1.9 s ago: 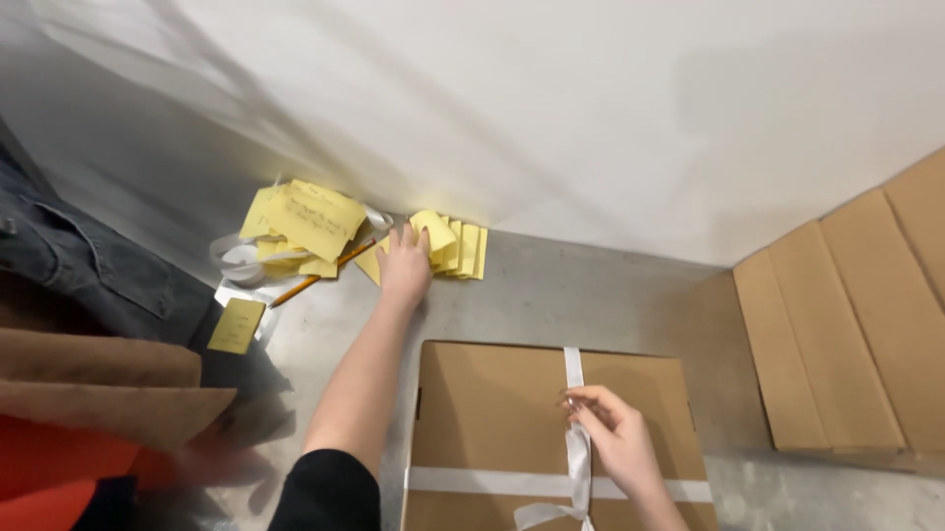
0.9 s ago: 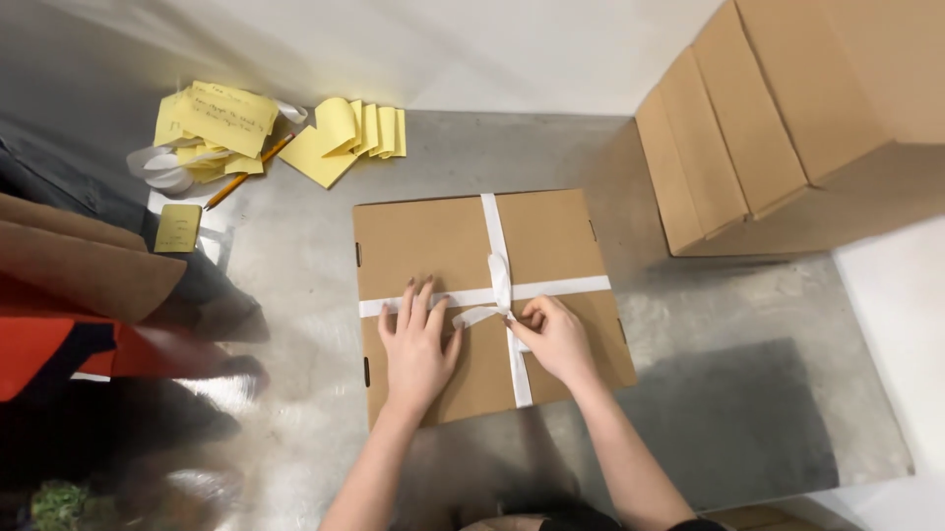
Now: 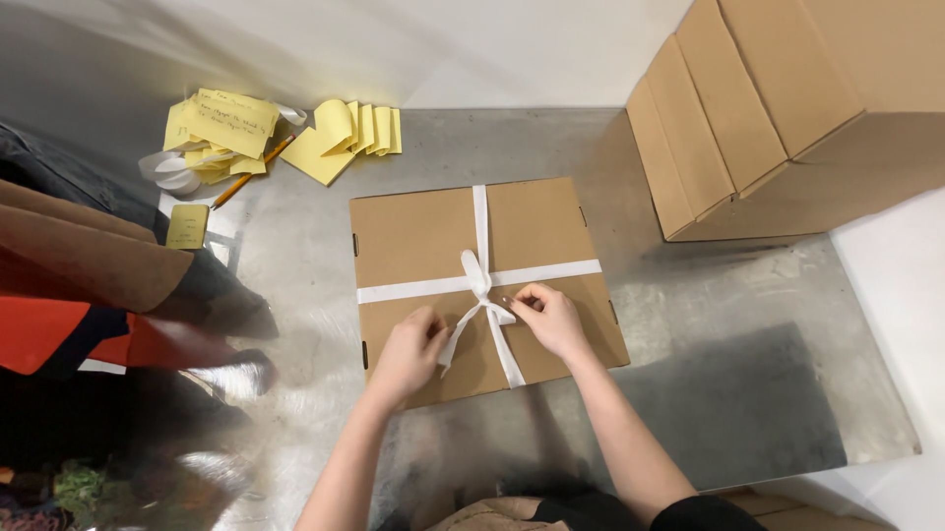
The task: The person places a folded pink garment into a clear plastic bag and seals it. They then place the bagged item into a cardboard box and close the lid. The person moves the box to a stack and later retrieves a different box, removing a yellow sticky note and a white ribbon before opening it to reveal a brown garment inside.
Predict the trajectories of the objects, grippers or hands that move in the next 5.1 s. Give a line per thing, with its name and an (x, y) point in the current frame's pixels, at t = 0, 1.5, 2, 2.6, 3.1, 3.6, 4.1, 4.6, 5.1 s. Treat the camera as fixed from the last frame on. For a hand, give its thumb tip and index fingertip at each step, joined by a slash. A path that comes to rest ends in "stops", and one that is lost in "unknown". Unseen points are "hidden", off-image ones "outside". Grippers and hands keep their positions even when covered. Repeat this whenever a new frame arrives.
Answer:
white ribbon: (486, 295) (504, 322) (493, 281) (499, 279) (479, 290) (490, 273) (482, 252) (476, 215) (471, 267)
left hand: (447, 338)/(442, 339) (521, 294)/(505, 322) (437, 101)/(471, 82) (438, 251)/(428, 243) (409, 312)/(391, 305) (408, 297)/(399, 290) (351, 273)/(348, 281) (307, 243)/(274, 288) (223, 299)/(233, 320)
right hand: (512, 307)/(514, 305) (518, 424)/(527, 420) (578, 442)/(595, 454) (564, 314)/(561, 286) (549, 294)/(559, 288) (562, 272)/(567, 264) (611, 251)/(611, 241) (651, 168)/(669, 183) (691, 192)/(669, 241)

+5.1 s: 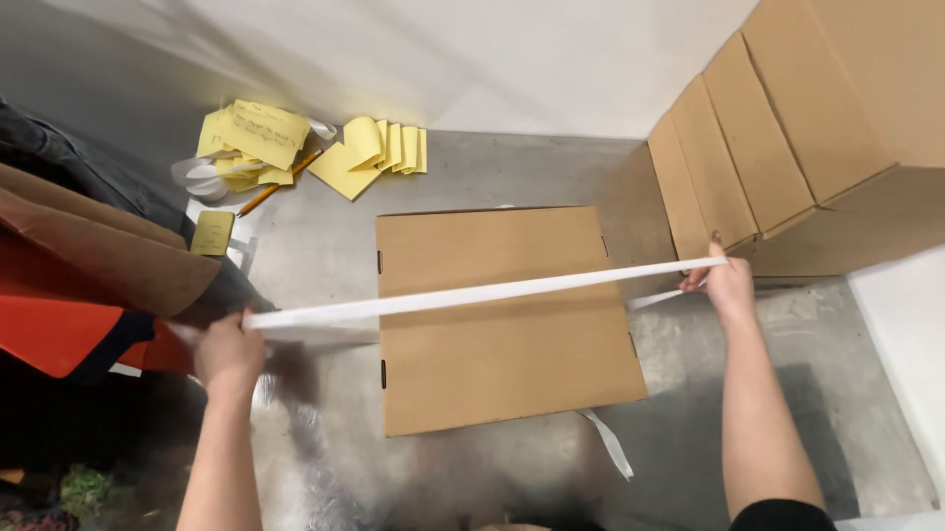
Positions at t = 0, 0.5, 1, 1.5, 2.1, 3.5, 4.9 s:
cardboard box with hinged lid: (505, 317) (505, 317) (505, 317) (505, 317) (505, 317) (480, 314) (511, 292)
white ribbon: (495, 292) (507, 268) (475, 300) (518, 230) (511, 310) (714, 348) (714, 348)
left hand: (247, 309)/(254, 330) (201, 204)/(249, 272) (518, 219)/(525, 229) (419, 303)/(419, 305) (563, 216)/(572, 243) (388, 342)/(359, 314) (401, 392)/(333, 303)
right hand: (716, 231)/(692, 279) (836, 135)/(788, 207) (470, 290)/(457, 264) (594, 179)/(575, 228) (485, 296)/(489, 267) (616, 321)/(632, 278) (662, 256)/(659, 286)

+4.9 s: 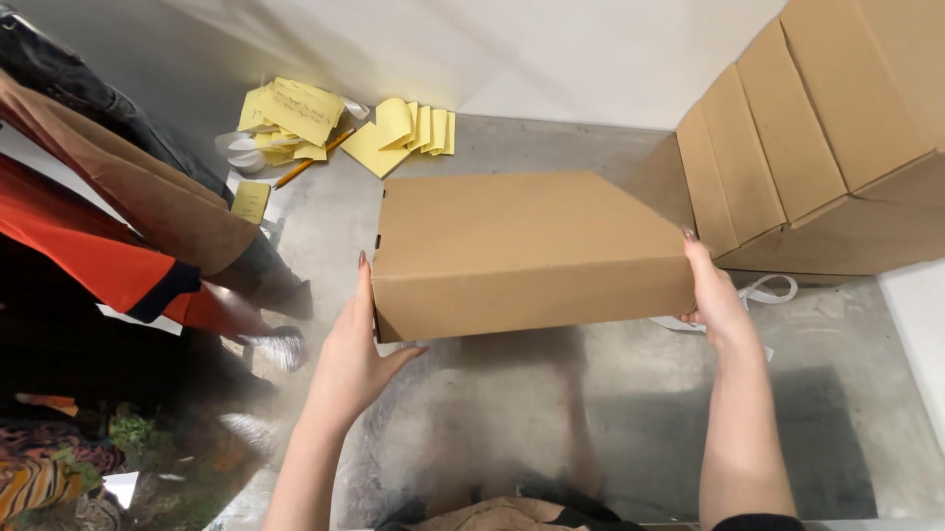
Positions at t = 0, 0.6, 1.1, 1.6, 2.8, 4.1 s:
cardboard box with hinged lid: (529, 254) (530, 236) (529, 232) (552, 255) (551, 317) (579, 235)
left hand: (419, 344)/(359, 254) (392, 301)/(375, 209) (385, 294)/(378, 207) (413, 351)/(427, 277) (407, 264)/(395, 272) (460, 266)/(463, 211)
right hand: (680, 227)/(676, 261) (692, 190)/(674, 245) (694, 188)/(670, 242) (710, 205)/(709, 243) (665, 348)/(661, 339) (765, 223)/(715, 213)

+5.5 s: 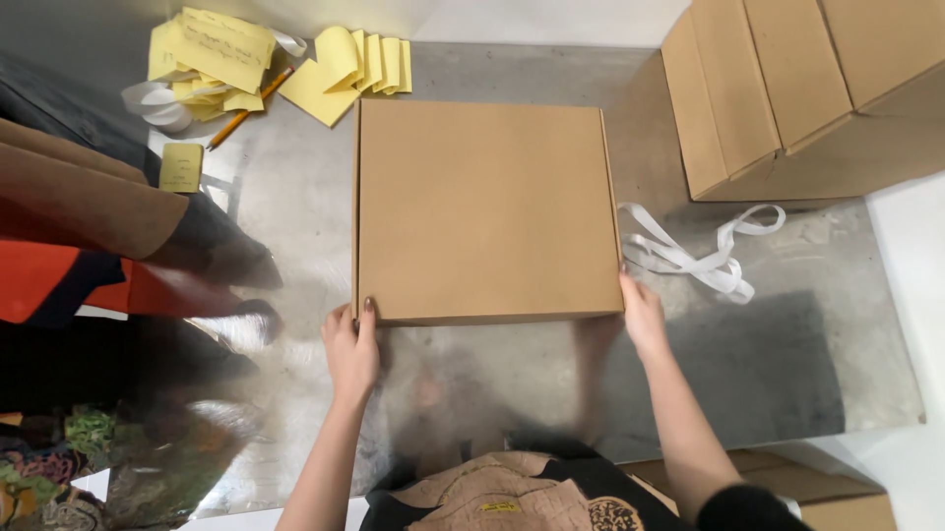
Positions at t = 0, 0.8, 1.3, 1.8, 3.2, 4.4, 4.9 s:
cardboard box with hinged lid: (486, 211) (502, 220) (531, 217) (517, 156) (511, 117) stops
brown garment in clear plastic bag: hidden hidden hidden (503, 184) (496, 188) (388, 257) (241, 391)
left hand: (371, 304)/(364, 303) (394, 295)/(372, 312) (375, 270)/(368, 316) (382, 78)/(321, 22) (446, 170)/(409, 174) (316, 297)/(306, 288) (240, 471)/(239, 464)
right hand: (618, 269)/(617, 274) (627, 272)/(629, 288) (744, 241)/(704, 236) (621, 114)/(697, 95) (543, 181)/(590, 164) (440, 174)/(451, 125) (226, 315)/(211, 268)

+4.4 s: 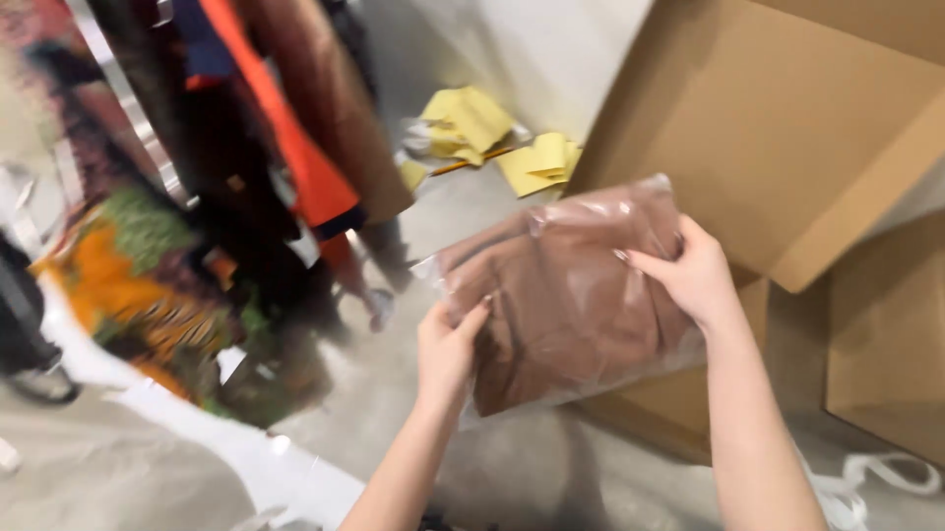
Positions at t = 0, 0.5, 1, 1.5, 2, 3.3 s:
cardboard box with hinged lid: (716, 251) (716, 251) (716, 251) (667, 254) (643, 259) (617, 342)
brown garment in clear plastic bag: (564, 299) (372, 346) (386, 334) (410, 273) stops
left hand: (493, 301)/(484, 292) (333, 408)/(329, 404) (395, 381)/(360, 356) (576, 184)/(543, 143) (574, 154)/(560, 172) (467, 406)/(517, 361)
right hand: (620, 261)/(645, 231) (390, 286)/(399, 248) (419, 313)/(418, 271) (810, 226)/(907, 208) (808, 256)/(791, 285) (734, 504)/(752, 462)

